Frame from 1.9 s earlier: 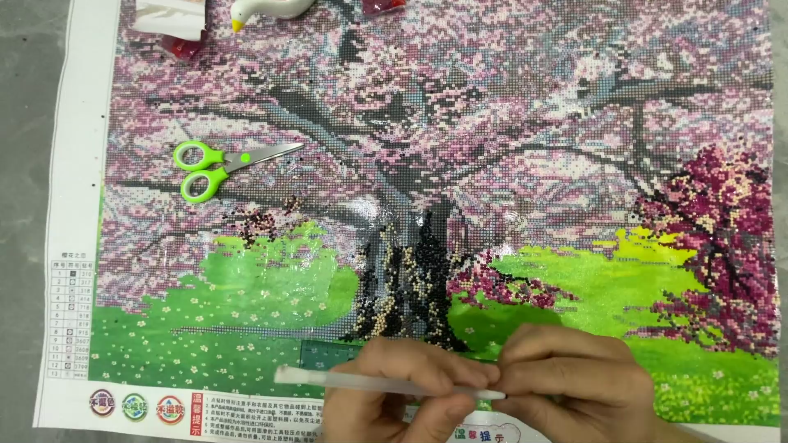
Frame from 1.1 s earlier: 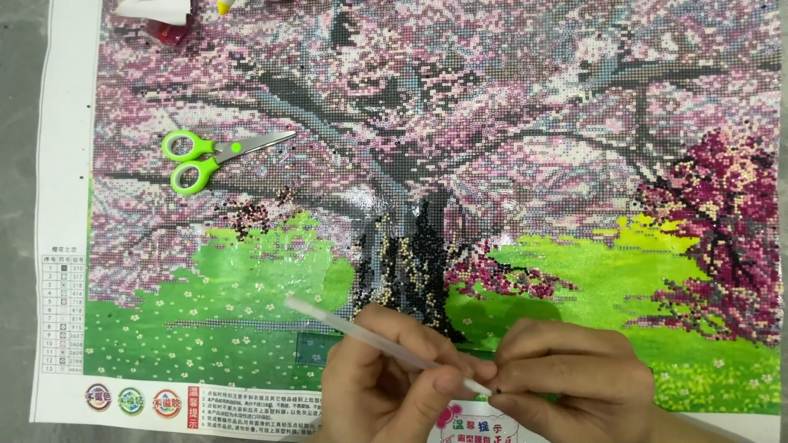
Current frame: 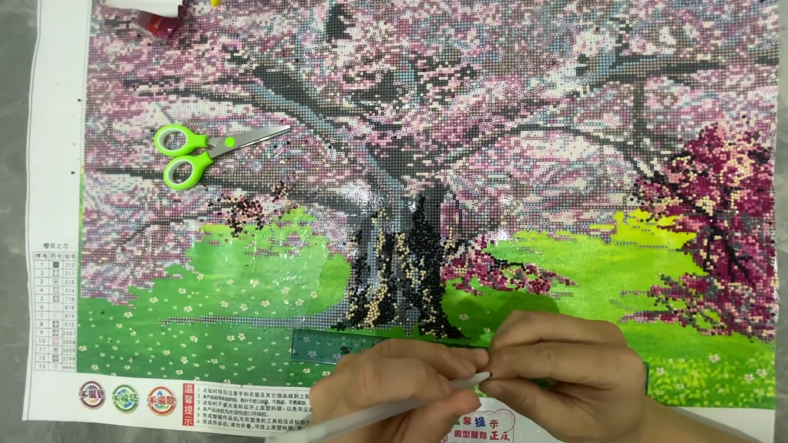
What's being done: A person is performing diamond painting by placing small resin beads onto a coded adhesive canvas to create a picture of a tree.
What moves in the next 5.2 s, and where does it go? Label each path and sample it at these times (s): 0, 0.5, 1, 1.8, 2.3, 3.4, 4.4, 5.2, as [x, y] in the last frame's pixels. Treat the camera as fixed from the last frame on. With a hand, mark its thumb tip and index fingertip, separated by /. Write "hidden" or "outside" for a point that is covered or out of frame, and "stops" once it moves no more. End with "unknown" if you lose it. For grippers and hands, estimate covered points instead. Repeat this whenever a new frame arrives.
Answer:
translucent white diamond painting pen: [392, 406] [367, 364] [384, 228] [403, 218] [390, 215] [418, 226] [428, 231] [431, 309]
left hand: [473, 399]/[453, 394] [449, 375]/[425, 360] [457, 247]/[445, 235] [455, 227]/[444, 224] [450, 224]/[441, 217] [469, 231]/[455, 222] [471, 232]/[460, 223] [486, 349]/[486, 331]
right hand: [488, 389]/[486, 370] [483, 388]/[482, 362] [468, 383]/[467, 357] [469, 351]/[464, 333] [467, 347]/[459, 327] [468, 345]/[461, 331] [470, 346]/[461, 328] [501, 366]/[492, 319]

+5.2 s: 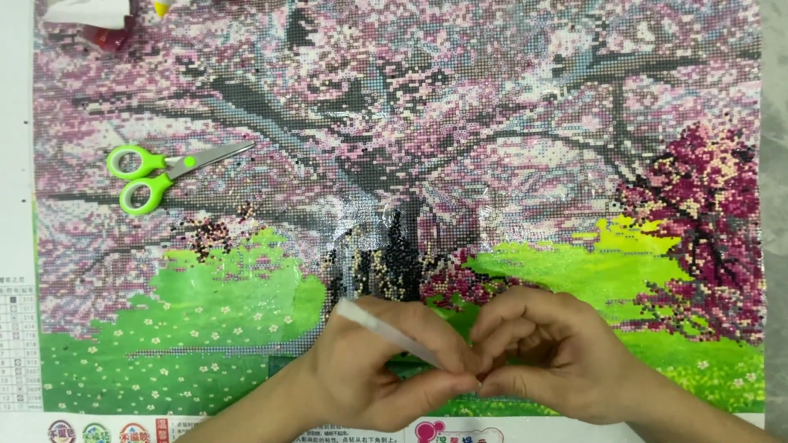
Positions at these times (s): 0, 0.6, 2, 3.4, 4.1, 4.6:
translucent white diamond painting pen: [406, 342] [417, 345] [425, 332] [178, 242] [183, 239] [154, 244]
left hand: [465, 385]/[464, 365] [469, 389]/[469, 372] [472, 385]/[475, 368] [222, 246]/[208, 238] [223, 242]/[209, 236] [211, 246]/[203, 241]
right hand: [486, 389]/[476, 338] [489, 397]/[475, 346] [492, 396]/[479, 332] [478, 388]/[462, 391] [501, 376]/[496, 353] [514, 368]/[503, 346]

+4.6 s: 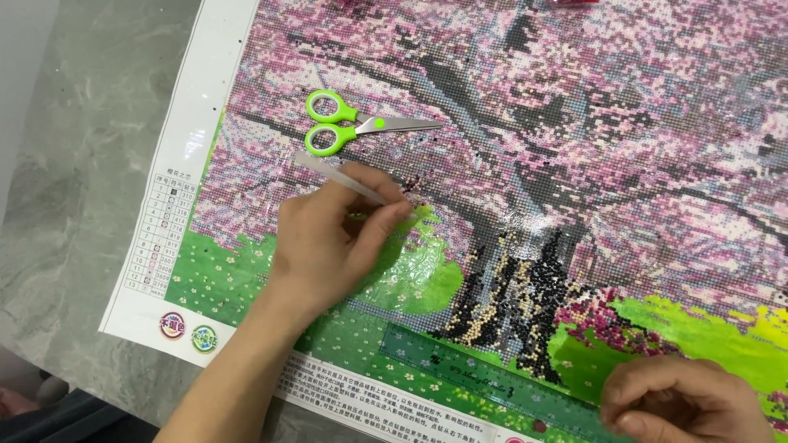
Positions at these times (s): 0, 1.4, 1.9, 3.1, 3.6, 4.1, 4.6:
translucent white diamond painting pen: [359, 188] [351, 218] [364, 194] [461, 281] [601, 274] [575, 267] [597, 283]
left hand: [407, 207]/[399, 200] [430, 236]/[414, 227] [401, 209]/[392, 201] [515, 324]/[499, 305] [640, 301]/[628, 287] [610, 286]/[603, 272] [625, 293]/[619, 278]
right hand: [621, 421]/[613, 395] [605, 419]/[595, 414] [605, 420]/[595, 414] [613, 423]/[601, 420] [628, 431]/[615, 423] [635, 424]/[618, 419] [633, 424]/[617, 418]

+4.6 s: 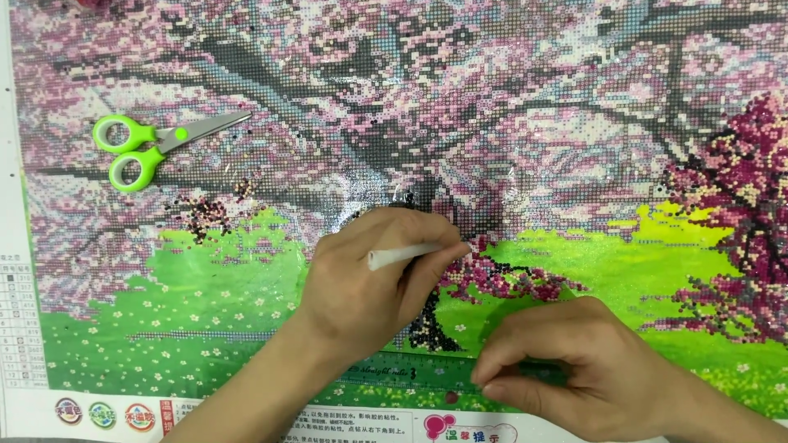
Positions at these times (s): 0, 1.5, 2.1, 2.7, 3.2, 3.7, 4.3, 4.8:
translucent white diamond painting pen: [416, 251] [312, 217] [250, 252] [200, 280] stops
transparent blue plastic ruler: [453, 373] [453, 373] [453, 373] [432, 239] [443, 217] [442, 219] [443, 226] [450, 226]
left hand: [462, 248]/[448, 235] [299, 286]/[278, 246] [285, 334]/[256, 314] [399, 299]/[398, 279] [366, 267]/[408, 238] [429, 260]/[440, 252] [413, 271]/[415, 275] [407, 279]/[418, 287]
right hand: [485, 389]/[478, 384] [564, 428]/[493, 393] [584, 376]/[529, 349] [558, 297]/[500, 276] [501, 257]/[475, 228] [500, 265]/[487, 249] [476, 278]/[466, 261] [484, 276]/[469, 253]

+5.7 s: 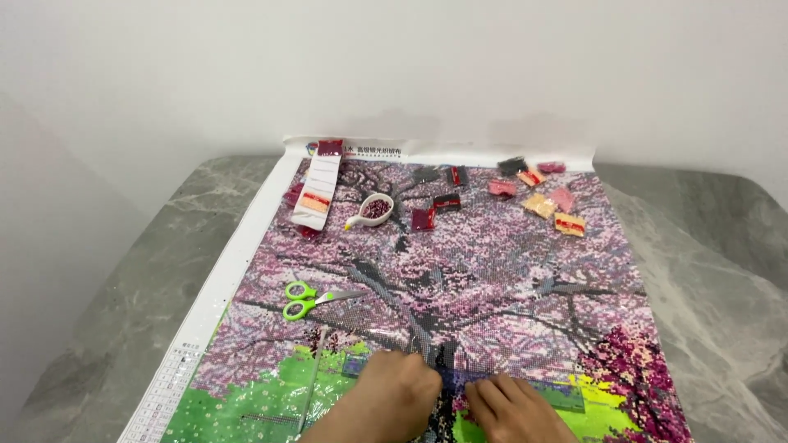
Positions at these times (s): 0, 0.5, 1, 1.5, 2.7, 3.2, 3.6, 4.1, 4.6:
translucent white diamond painting pen: [311, 380] [311, 380] [311, 380] [312, 356] [309, 340] [320, 333] [319, 338] [323, 341] [327, 343]
transparent blue plastic ruler: [463, 381] [464, 383] [466, 383] [464, 383] [454, 380] [449, 386] [447, 394] outside outside
left hand: [423, 394]/[417, 400] [457, 406]/[448, 416] [444, 400]/[437, 413] [302, 369]/[308, 372] [309, 348]/[321, 347] [323, 351]/[333, 346] [321, 351]/[334, 348] [324, 352]/[335, 348] [329, 355]/[339, 349]
right hand: [467, 418]/[467, 388] [484, 420]/[471, 393] [487, 424]/[469, 387] [477, 441]/[468, 387] [519, 417]/[494, 372] [514, 423]/[505, 395] [505, 436]/[493, 399] outside outside

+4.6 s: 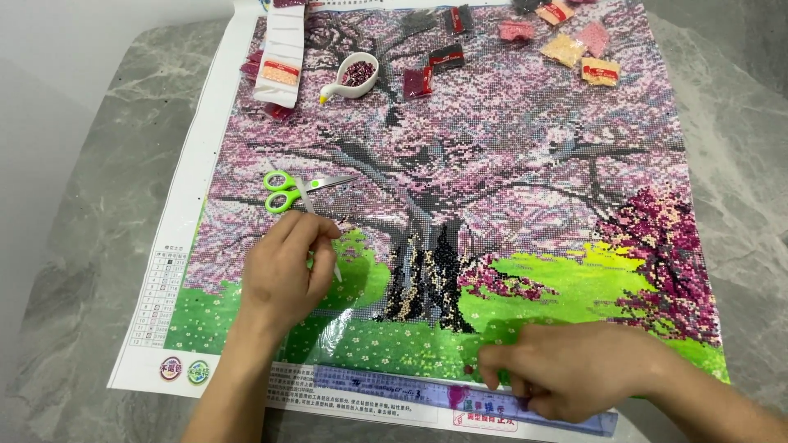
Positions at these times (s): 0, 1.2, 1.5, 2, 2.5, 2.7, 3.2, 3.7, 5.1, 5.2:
translucent white diamond painting pen: [319, 229] [350, 298] [373, 311] [384, 304] [416, 343] [410, 343] [383, 317] [400, 324] [407, 324] [407, 323]
left hand: [322, 240]/[333, 234] [367, 312]/[329, 287] [388, 330]/[343, 310] [398, 321]/[375, 300] [429, 361]/[412, 343] [423, 365]/[405, 345] [395, 340]/[323, 301] [415, 340]/[366, 311] [418, 340]/[378, 305] [418, 339]/[377, 304]
right hand: [534, 398]/[499, 391] [467, 349]/[443, 317] [454, 363]/[440, 333] [468, 386]/[440, 346] [464, 389]/[449, 319] [465, 389]/[454, 317] [470, 391]/[451, 315] stops

